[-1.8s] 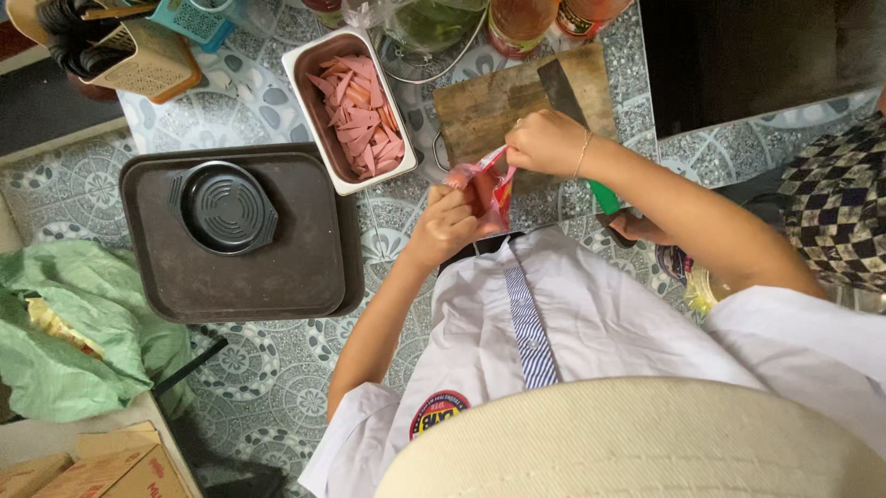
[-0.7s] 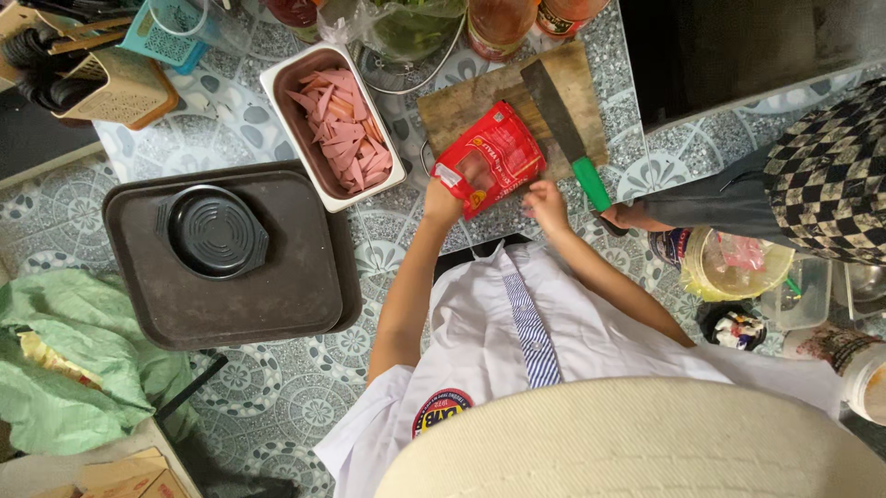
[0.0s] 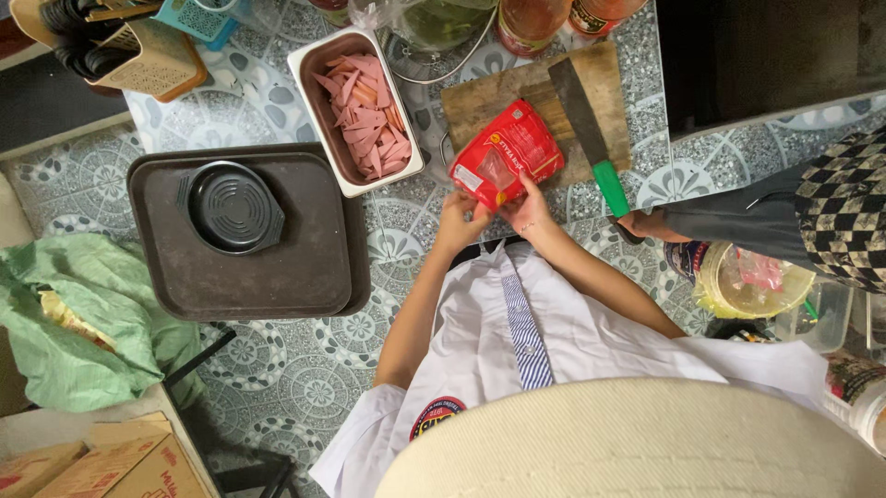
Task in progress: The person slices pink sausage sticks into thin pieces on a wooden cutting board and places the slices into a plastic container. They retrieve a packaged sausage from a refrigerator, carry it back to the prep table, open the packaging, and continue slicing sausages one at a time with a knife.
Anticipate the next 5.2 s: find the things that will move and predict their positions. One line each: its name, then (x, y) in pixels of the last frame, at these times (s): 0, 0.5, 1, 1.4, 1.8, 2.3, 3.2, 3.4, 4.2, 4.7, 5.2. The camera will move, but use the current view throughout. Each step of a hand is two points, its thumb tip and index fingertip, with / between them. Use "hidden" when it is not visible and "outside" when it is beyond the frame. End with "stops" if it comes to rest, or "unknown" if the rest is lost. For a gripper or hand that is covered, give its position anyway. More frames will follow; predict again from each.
red sausage packet: (507, 154) (511, 154) (451, 61) outside (437, 44) stops
knife with green handle: (587, 131) (587, 131) (587, 131) (587, 131) (587, 131) (587, 131) (536, 165) (516, 166) (502, 160) (506, 175) (497, 176)
pink sausage: hidden hidden (437, 230) (425, 210) (425, 212) (496, 179) (496, 175) (494, 177) (490, 181) (488, 171) (487, 166)
pink sausage: hidden hidden (456, 192) (440, 182) (451, 179) (516, 148) (532, 146) (531, 148) (519, 142) stops
left hand: (502, 205)/(492, 192) (507, 228)/(491, 223) (438, 234)/(456, 214) (425, 210)/(440, 190) (416, 199)/(438, 178) (510, 184)/(492, 173) (503, 178)/(494, 162) (499, 183)/(491, 165) (498, 181)/(488, 164) (497, 170)/(488, 153) (497, 159)/(486, 159)
right hand: (517, 142)/(498, 152) (510, 141)/(492, 141) (456, 50)/(431, 46) outside (448, 30)/outside (546, 96)/(548, 78) (544, 191)/(549, 173) (531, 196)/(532, 180) (515, 184)/(516, 167) (518, 205)/(524, 186) (509, 208)/(511, 183)

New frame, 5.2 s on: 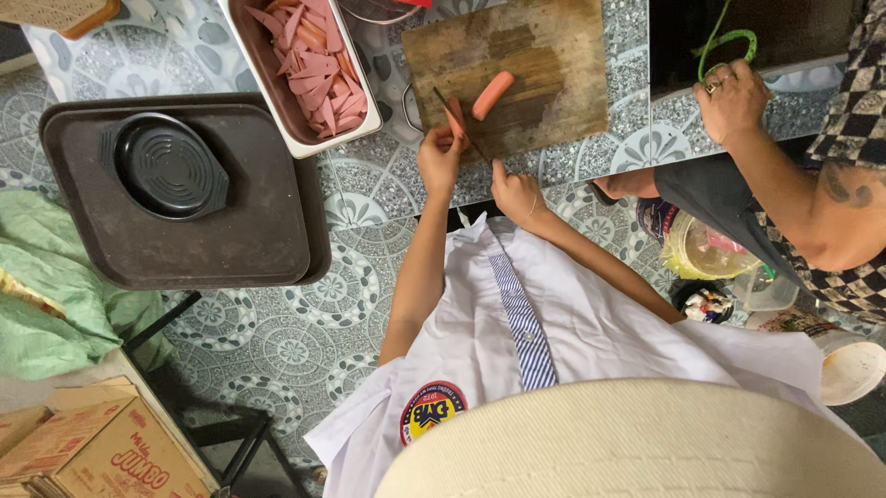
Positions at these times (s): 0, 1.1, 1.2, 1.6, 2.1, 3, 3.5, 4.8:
knife with green handle: (467, 131) (459, 123) (454, 118) (448, 108) (450, 111) (483, 141) (456, 121) (440, 107)
pink sausage: (455, 119) (451, 115) (451, 115) (451, 115) (454, 119) (439, 123) (445, 117) (438, 109)
left hand: (467, 112)/(455, 111) (466, 105)/(453, 111) (465, 106)/(454, 110) (465, 107)/(452, 108) (472, 118)/(455, 113) (451, 116)/(433, 103) (469, 118)/(448, 101) (460, 106)/(442, 94)
right hand: (480, 168)/(482, 139) (473, 164)/(480, 142) (472, 160)/(478, 141) (473, 149)/(472, 125) (476, 147)/(476, 129) (502, 171)/(506, 156) (477, 148)/(481, 120) (472, 141)/(477, 123)

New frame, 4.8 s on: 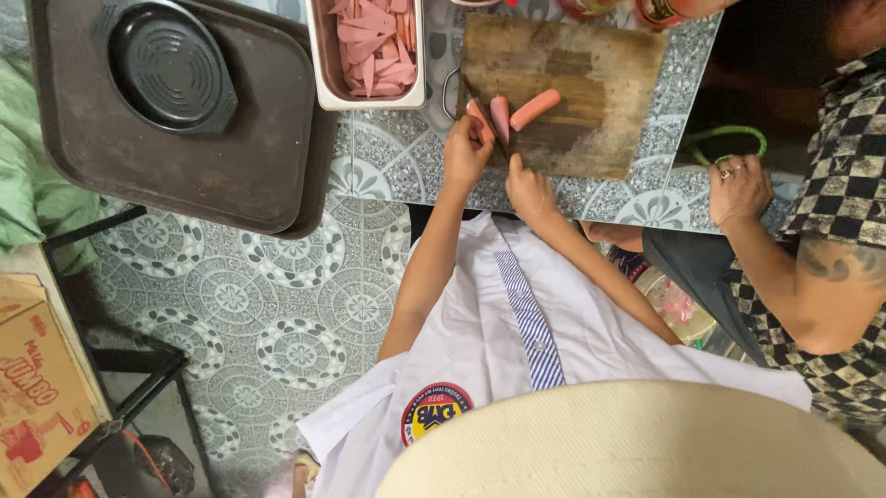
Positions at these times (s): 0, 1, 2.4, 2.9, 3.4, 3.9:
knife with green handle: (489, 122) (495, 131) (494, 135) (490, 133) (500, 141) (496, 135)
right hand: (499, 159)/(508, 144) (503, 170)/(515, 149) (502, 171)/(514, 151) (500, 163)/(509, 151) (506, 178)/(520, 156) (504, 175)/(516, 153)

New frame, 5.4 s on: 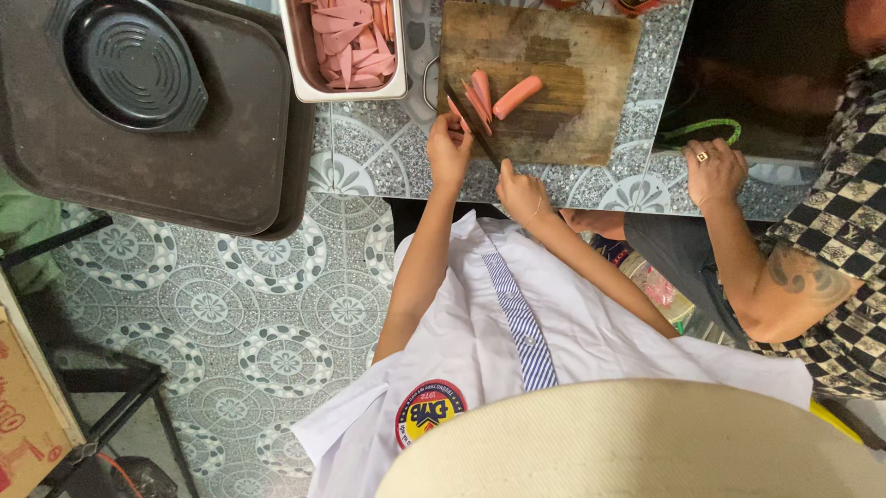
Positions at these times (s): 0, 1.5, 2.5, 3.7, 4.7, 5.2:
knife with green handle: (475, 129) (491, 136) (516, 133) (519, 142) (527, 136) (524, 148)
pink sausage: (458, 115) (457, 123) (478, 124) (466, 110) hidden hidden
left hand: (479, 106)/(464, 92) (476, 108)/(461, 96) (483, 106)/(476, 102) (493, 128)/(488, 103) (358, 43)/outside (490, 123)/(491, 110)
right hand: (485, 165)/(495, 144) (503, 168)/(520, 136) (522, 165)/(548, 137) (523, 179)/(537, 153) (520, 162)/(527, 141) (517, 176)/(519, 157)

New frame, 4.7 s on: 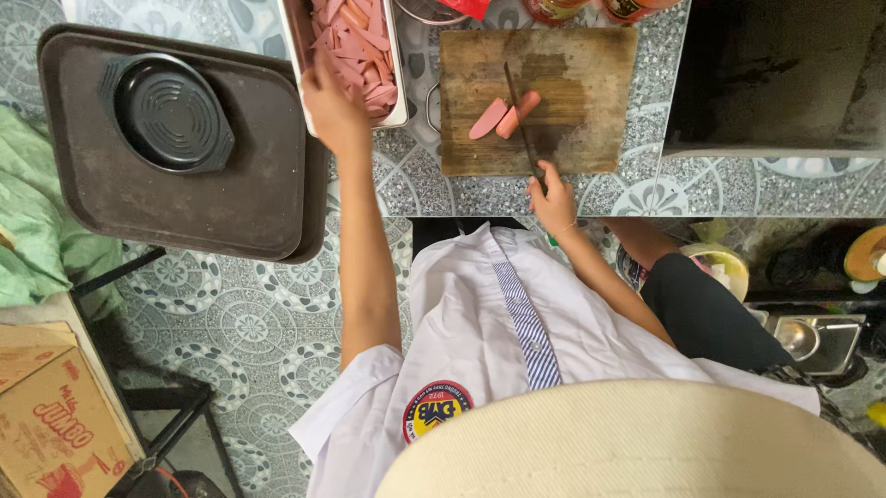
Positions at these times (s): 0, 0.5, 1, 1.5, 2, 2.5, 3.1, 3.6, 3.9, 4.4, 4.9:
knife with green handle: (525, 133) (524, 145) (532, 132) (487, 128) (485, 123) (471, 104) (491, 120) (480, 113) (471, 97) (482, 109) (472, 104)
pink sausage: (518, 115) (518, 115) (536, 106) (546, 70) stops
pink lengthwise sausage half: (487, 119) (487, 119) (480, 122) (467, 111) (451, 90) (434, 65) (436, 79) (429, 76) (422, 56) (427, 66) (424, 65)
left hand: (350, 59)/(311, 13) (490, 125)/(491, 111) (494, 136)/(495, 121) (492, 118)/(476, 98) (489, 112)/(473, 90) (482, 102)/(467, 79) (480, 93)/(467, 79) (478, 95)/(464, 79) (476, 86)/(460, 68) (474, 90)/(461, 74) (473, 91)/(461, 81)
right hand: (520, 160)/(526, 139) (519, 175)/(520, 155) (533, 162)/(541, 139) (505, 169)/(504, 136) (498, 164)/(502, 136) (486, 140)/(492, 118) (496, 158)/(507, 143) (489, 156)/(499, 133) (480, 142)/(490, 111) (489, 148)/(502, 131) (479, 143)/(490, 119)

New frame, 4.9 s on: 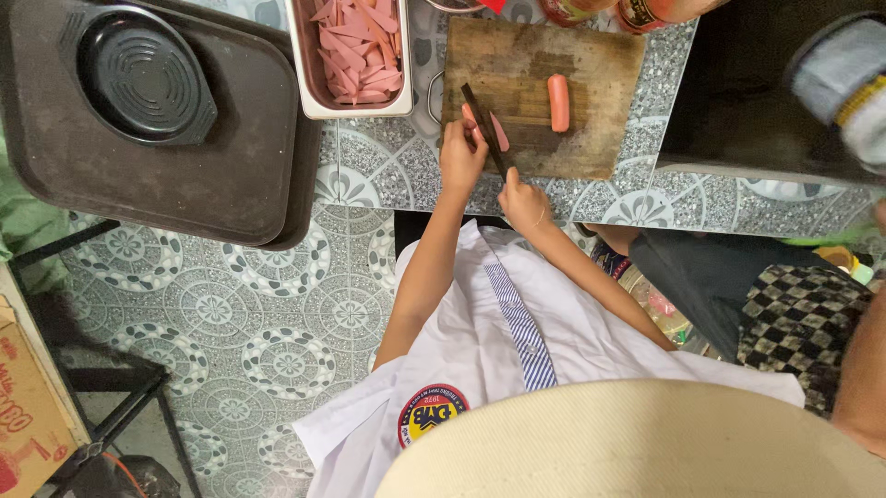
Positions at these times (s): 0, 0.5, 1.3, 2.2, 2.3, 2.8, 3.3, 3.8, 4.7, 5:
knife with green handle: (486, 131) (481, 115) (486, 127) (493, 131) (488, 132) (481, 127) (474, 119) (486, 138) (503, 147) (505, 151)
pink lengthwise sausage half: (471, 120) (467, 109) (468, 111) (467, 115) (467, 114) (466, 116) (467, 121) (467, 125) (496, 143) (497, 140)
left hand: (487, 117)/(476, 106) (484, 105)/(473, 93) (484, 108)/(471, 100) (485, 106)/(472, 97) (486, 109)/(471, 97) (484, 114)/(472, 104) (483, 116)/(472, 106) (487, 113)/(470, 103) (529, 135)/(486, 111) (528, 136)/(490, 119)
right hand: (490, 171)/(503, 148) (482, 151)/(495, 125) (486, 167)/(499, 148) (492, 167)/(506, 156) (489, 167)/(502, 156) (484, 175)/(497, 147) (484, 167)/(494, 137) (496, 173)/(507, 154) (511, 187)/(537, 152) (512, 184)/(540, 151)

